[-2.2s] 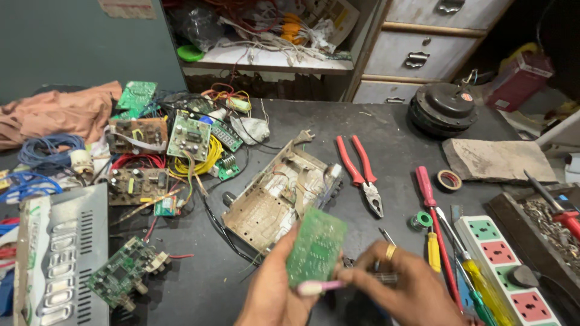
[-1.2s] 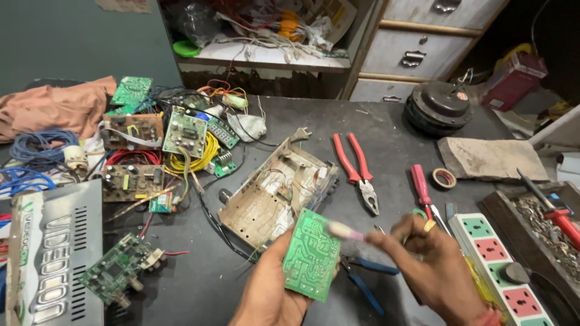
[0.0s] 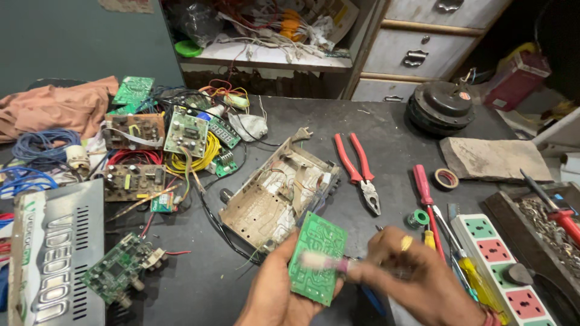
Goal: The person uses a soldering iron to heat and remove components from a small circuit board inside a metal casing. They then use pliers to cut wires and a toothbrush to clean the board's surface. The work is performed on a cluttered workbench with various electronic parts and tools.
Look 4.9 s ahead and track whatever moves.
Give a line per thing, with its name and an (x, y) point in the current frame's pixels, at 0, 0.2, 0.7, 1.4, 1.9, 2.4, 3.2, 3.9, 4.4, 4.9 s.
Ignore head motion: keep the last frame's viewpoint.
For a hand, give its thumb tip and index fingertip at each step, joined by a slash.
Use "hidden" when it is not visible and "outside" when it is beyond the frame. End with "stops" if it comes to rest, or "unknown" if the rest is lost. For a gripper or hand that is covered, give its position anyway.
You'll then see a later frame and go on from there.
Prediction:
small circuit board with green underside and yellow components: (318, 258) (313, 258) (320, 262) (313, 260) (320, 259) (314, 256) (319, 260) (310, 231) (329, 249) (328, 262)
pink toothbrush: (352, 267) (354, 259) (360, 241) (366, 265) (370, 251) (375, 266) (392, 220) (382, 221) (421, 222) (411, 232)
left hand: (294, 236)/(319, 238) (294, 234)/(318, 235) (301, 237)/(326, 234) (289, 232)/(317, 232) (299, 233)/(325, 236) (293, 233)/(318, 234) (298, 235)/(320, 238) (322, 228)/(300, 210) (363, 271)/(306, 201) (305, 219)/(353, 236)
right hand: (358, 284)/(365, 278) (363, 266)/(372, 266) (371, 251)/(378, 251) (380, 263)/(385, 263) (370, 264)/(376, 262) (375, 283)/(375, 279) (391, 241)/(398, 241) (387, 228)/(383, 243) (368, 241)/(363, 237) (375, 247)/(366, 234)

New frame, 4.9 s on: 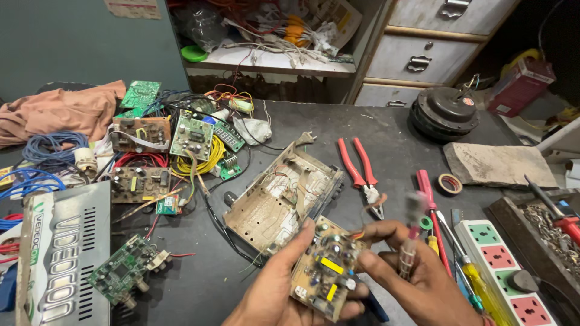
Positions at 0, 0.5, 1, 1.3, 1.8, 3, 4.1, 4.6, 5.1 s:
small circuit board with green underside and yellow components: (327, 268) (306, 254) (307, 240) (346, 271) (301, 231) (307, 249) (331, 271) (324, 269) (318, 269)
pink toothbrush: (411, 238) (357, 260) (401, 226) (441, 210) (399, 228) (365, 262) (370, 269) (378, 265) (372, 272)
left hand: (304, 226)/(352, 243) (285, 220)/(326, 222) (300, 221)/(302, 204) (364, 295)/(337, 225) (288, 210)/(281, 184) (282, 220)/(312, 207) (316, 231)/(344, 228) (304, 227)/(332, 220) (295, 226)/(332, 227)
right hand: (375, 254)/(366, 240) (363, 259)/(364, 273) (410, 225)/(394, 250) (452, 208)/(421, 236) (407, 225)/(394, 252) (371, 264)/(380, 254) (368, 265)/(379, 287) (383, 260)/(407, 293) (377, 265)/(385, 275)

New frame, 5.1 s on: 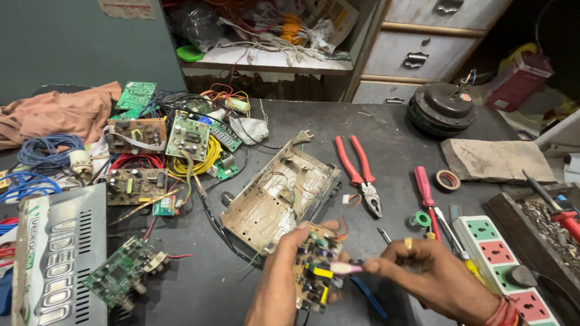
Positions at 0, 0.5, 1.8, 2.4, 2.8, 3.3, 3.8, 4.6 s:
small circuit board with green underside and yellow components: (316, 266) (291, 249) (284, 242) (291, 246) (294, 249) (292, 250) (297, 250) (292, 248)
pink toothbrush: (371, 269) (361, 270) (344, 275) (385, 240) (378, 240) (371, 283) stops
red-handled screwdriver with thin steel shaft: (386, 237) (386, 237) (386, 237) (386, 237) (386, 237) (386, 237) (392, 268) (408, 247)
left hand: (292, 224)/(330, 224) (256, 216)/(299, 202) (241, 215)/(286, 198) (250, 211)/(293, 200) (256, 209)/(301, 202) (254, 209)/(296, 203) (260, 210)/(305, 200) (254, 211)/(297, 205)
right hand: (376, 262)/(383, 272) (363, 266)/(372, 276) (346, 270)/(356, 300) (394, 243)/(391, 249) (381, 236)/(385, 255) (370, 258)/(385, 256) (391, 272)/(415, 278) (425, 244)/(414, 237)

